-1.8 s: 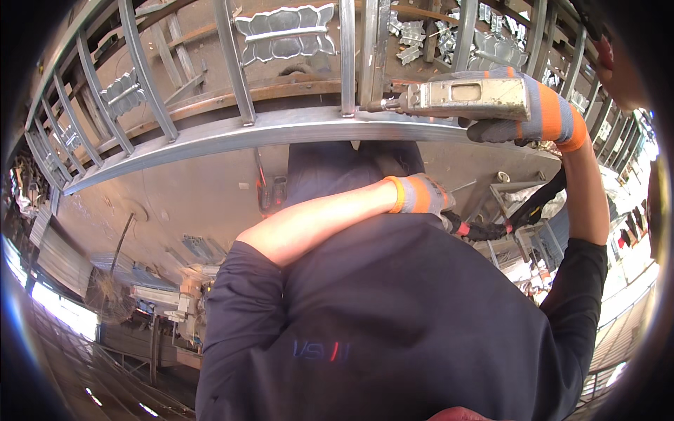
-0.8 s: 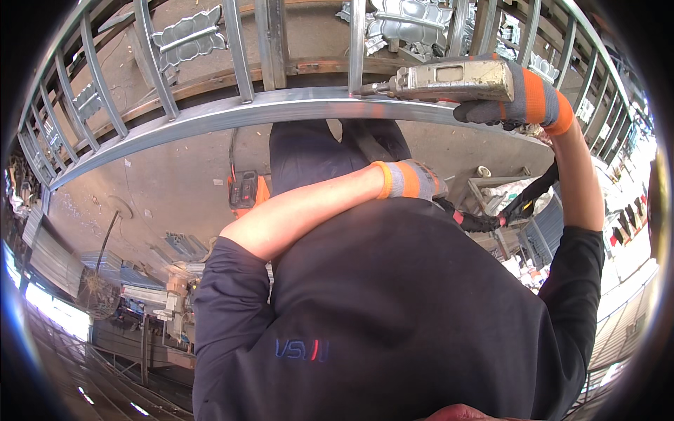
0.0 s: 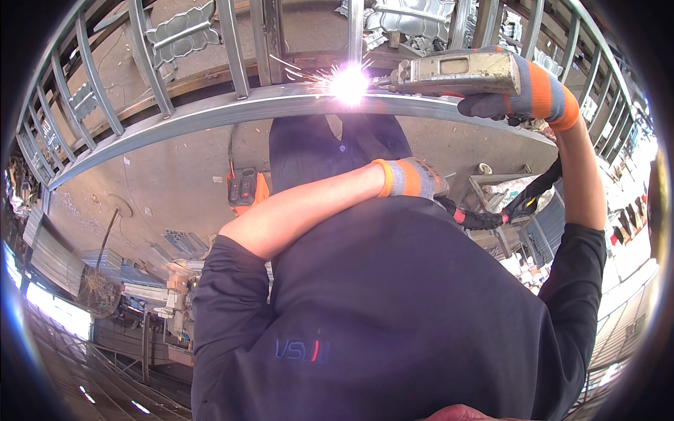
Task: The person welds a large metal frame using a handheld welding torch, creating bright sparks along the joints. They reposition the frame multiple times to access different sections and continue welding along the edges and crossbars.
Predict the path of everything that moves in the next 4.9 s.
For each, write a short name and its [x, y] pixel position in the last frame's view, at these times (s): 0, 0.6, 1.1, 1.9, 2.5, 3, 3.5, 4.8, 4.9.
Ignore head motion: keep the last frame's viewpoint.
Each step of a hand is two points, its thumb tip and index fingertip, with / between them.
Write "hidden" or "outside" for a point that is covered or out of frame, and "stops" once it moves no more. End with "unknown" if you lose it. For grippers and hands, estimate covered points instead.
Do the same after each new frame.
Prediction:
welding torch with metal shield: [455, 74] [461, 75] [506, 73] [522, 92] [523, 92] [526, 94] [527, 95] [456, 68] [457, 68]
red and black welding cable: [481, 220] [482, 219] [501, 219] [534, 225] [534, 223] [535, 222] [536, 221] [496, 229] [496, 229]
left hand: [430, 208]/[426, 193] [431, 205]/[430, 190] [463, 210]/[447, 191] [508, 224]/[487, 204] [503, 220]/[487, 204] [507, 221]/[491, 205] [506, 219]/[490, 204] [461, 235]/[448, 215] [461, 235]/[448, 216]
right hand: [470, 107]/[456, 86] [479, 112]/[466, 88] [522, 112]/[507, 88] [539, 125]/[526, 104] [536, 127]/[525, 105] [537, 124]/[522, 102] [538, 122]/[525, 103] [473, 105]/[451, 80] [473, 106]/[450, 80]

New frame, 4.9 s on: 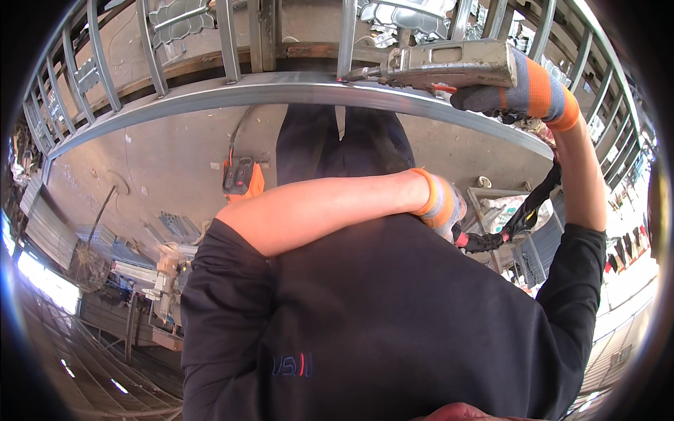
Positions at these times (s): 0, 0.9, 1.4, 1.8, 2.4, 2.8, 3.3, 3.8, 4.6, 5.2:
welding torch with metal shield: [453, 64] [454, 66] [458, 67] [475, 20] outside outside [188, 50] [125, 40] [120, 40] [100, 20]
red and black welding cable: [484, 242] [485, 241] [485, 240] [449, 231] [254, 223] [149, 120] [102, 152] [77, 109] [78, 80] [84, 67]
left hand: [446, 244]/[435, 223] [445, 245]/[435, 224] [447, 242]/[438, 220] [383, 221]/[386, 184] [154, 204]/[142, 195] [87, 195]/[83, 192] [70, 202]/[72, 202] [51, 168]/[53, 168] [50, 105]/[51, 107] [83, 42]/[82, 46]
right hand: [467, 105]/[445, 77] [466, 105]/[451, 80] [477, 107]/[456, 80] [489, 73]/[473, 45] [429, 5]/outside outside [172, 54]/[165, 43] [114, 47]/[109, 35] [101, 44]/[112, 31] [81, 30]/[101, 9]

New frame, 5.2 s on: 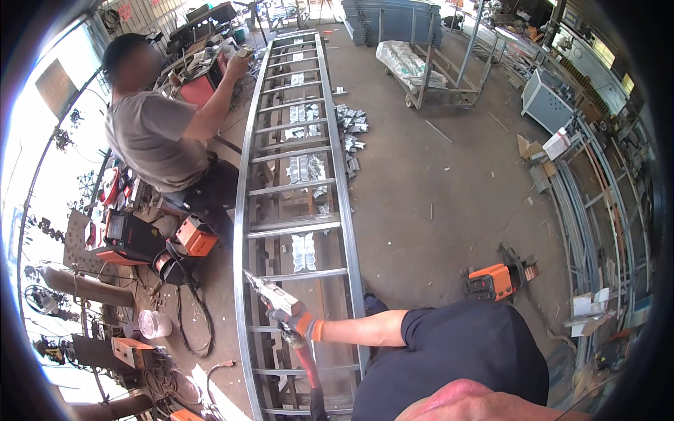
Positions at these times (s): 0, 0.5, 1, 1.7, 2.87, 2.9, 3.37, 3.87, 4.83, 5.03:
welding torch with metal shield: [277, 299] [283, 295] [277, 296] [278, 299] [276, 300] [276, 300] [277, 300] [278, 302] [251, 252] [142, 205]
red and black welding cable: [315, 395] [319, 398] [316, 420] outside outside outside outside outside [334, 389] [313, 352]
left hand: [290, 386]/[293, 390] [307, 406]/[312, 409] outside outside outside outside outside outside outside [404, 417]/[407, 420]
right hand: [272, 314]/[269, 301] [281, 309]/[281, 305] [272, 312]/[271, 310] [270, 312]/[267, 313] [269, 313]/[270, 313] [269, 313]/[270, 313] [270, 314]/[270, 314] [271, 315]/[273, 318] [255, 275]/[246, 268] [155, 225]/[147, 232]

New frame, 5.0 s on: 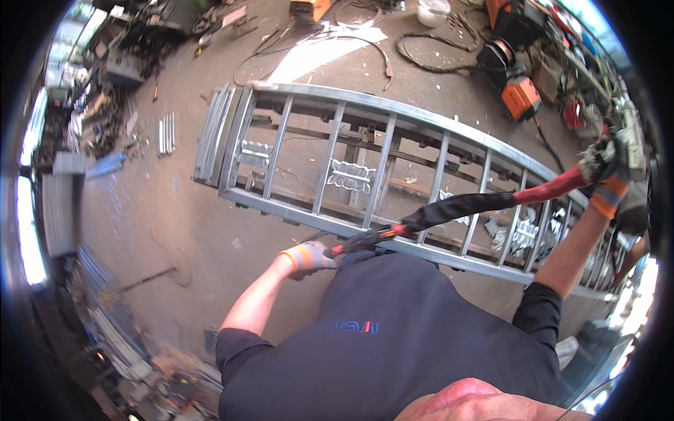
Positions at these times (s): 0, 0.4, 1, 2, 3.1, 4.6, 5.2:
welding torch with metal shield: [626, 145] outside [315, 121] [310, 119] [317, 121] [350, 133] [350, 137]
red and black welding cable: [453, 207] [497, 174] [471, 231] [473, 235] [474, 235] [489, 193] [490, 194]
left hand: [331, 263]/[321, 261] [422, 256]/[419, 246] [449, 270]/[443, 270] [449, 275]/[444, 272] [447, 277]/[444, 273] [429, 287]/[433, 286] [430, 287]/[430, 286]
right hand: [610, 141]/[606, 127] [400, 9]/outside [332, 129]/[312, 104] [324, 126]/[306, 102] [334, 130]/[311, 103] [363, 143]/[355, 121] [361, 147]/[355, 122]

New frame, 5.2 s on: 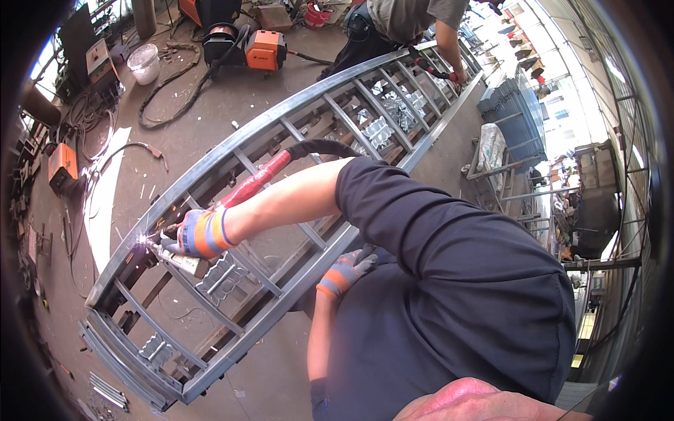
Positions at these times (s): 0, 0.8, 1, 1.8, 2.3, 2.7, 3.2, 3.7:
welding torch with metal shield: [181, 258] [190, 241] [213, 232] [233, 209] [233, 210] [236, 207] [237, 204] [281, 180]
red and black welding cable: [321, 147] [379, 209] [387, 206] [405, 200] [405, 200] [405, 199] [408, 199] [431, 185]
left hand: [374, 260]/[372, 257] [382, 257]/[377, 256] [389, 252]/[382, 254] [405, 245]/[395, 247] [404, 245]/[395, 246] [405, 244]/[395, 247] [407, 243]/[396, 247] [427, 226]/[418, 231]
right hand: [196, 252]/[169, 241] [217, 232]/[177, 228] [239, 219]/[194, 218] [256, 194]/[213, 193] [259, 196]/[213, 193] [263, 194]/[215, 190] [260, 193]/[215, 188] [302, 170]/[260, 164]

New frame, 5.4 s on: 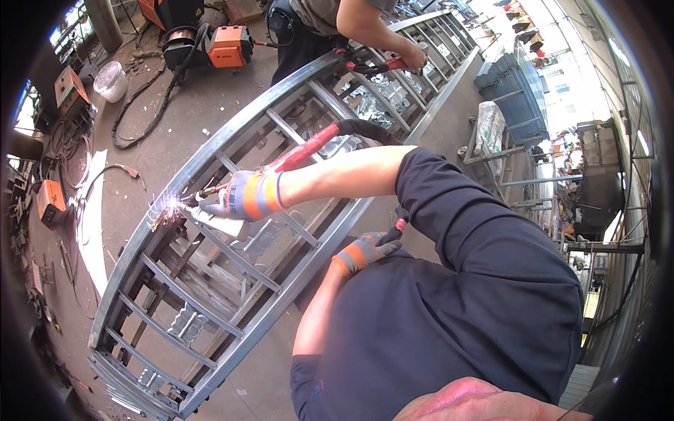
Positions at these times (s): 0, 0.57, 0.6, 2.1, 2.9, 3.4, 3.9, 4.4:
welding torch with metal shield: [216, 216] [218, 214] [218, 214] [261, 167] [263, 164] [266, 160] [293, 149] [341, 138]
red and black welding cable: [363, 128] [363, 127] [363, 127] [423, 186] [424, 186] [425, 184] [425, 187] [400, 215]
left hand: [397, 247]/[394, 241] [400, 243]/[395, 241] [400, 243]/[396, 241] [414, 228]/[409, 224] [415, 225]/[410, 225] [416, 226]/[410, 224] [417, 226]/[405, 229] [388, 246]/[373, 241]
right hand: [235, 216]/[202, 203] [241, 224]/[206, 202] [242, 218]/[207, 201] [289, 166]/[252, 156] [292, 168]/[253, 153] [297, 161]/[256, 149] [312, 154]/[273, 131] [364, 161]/[339, 127]

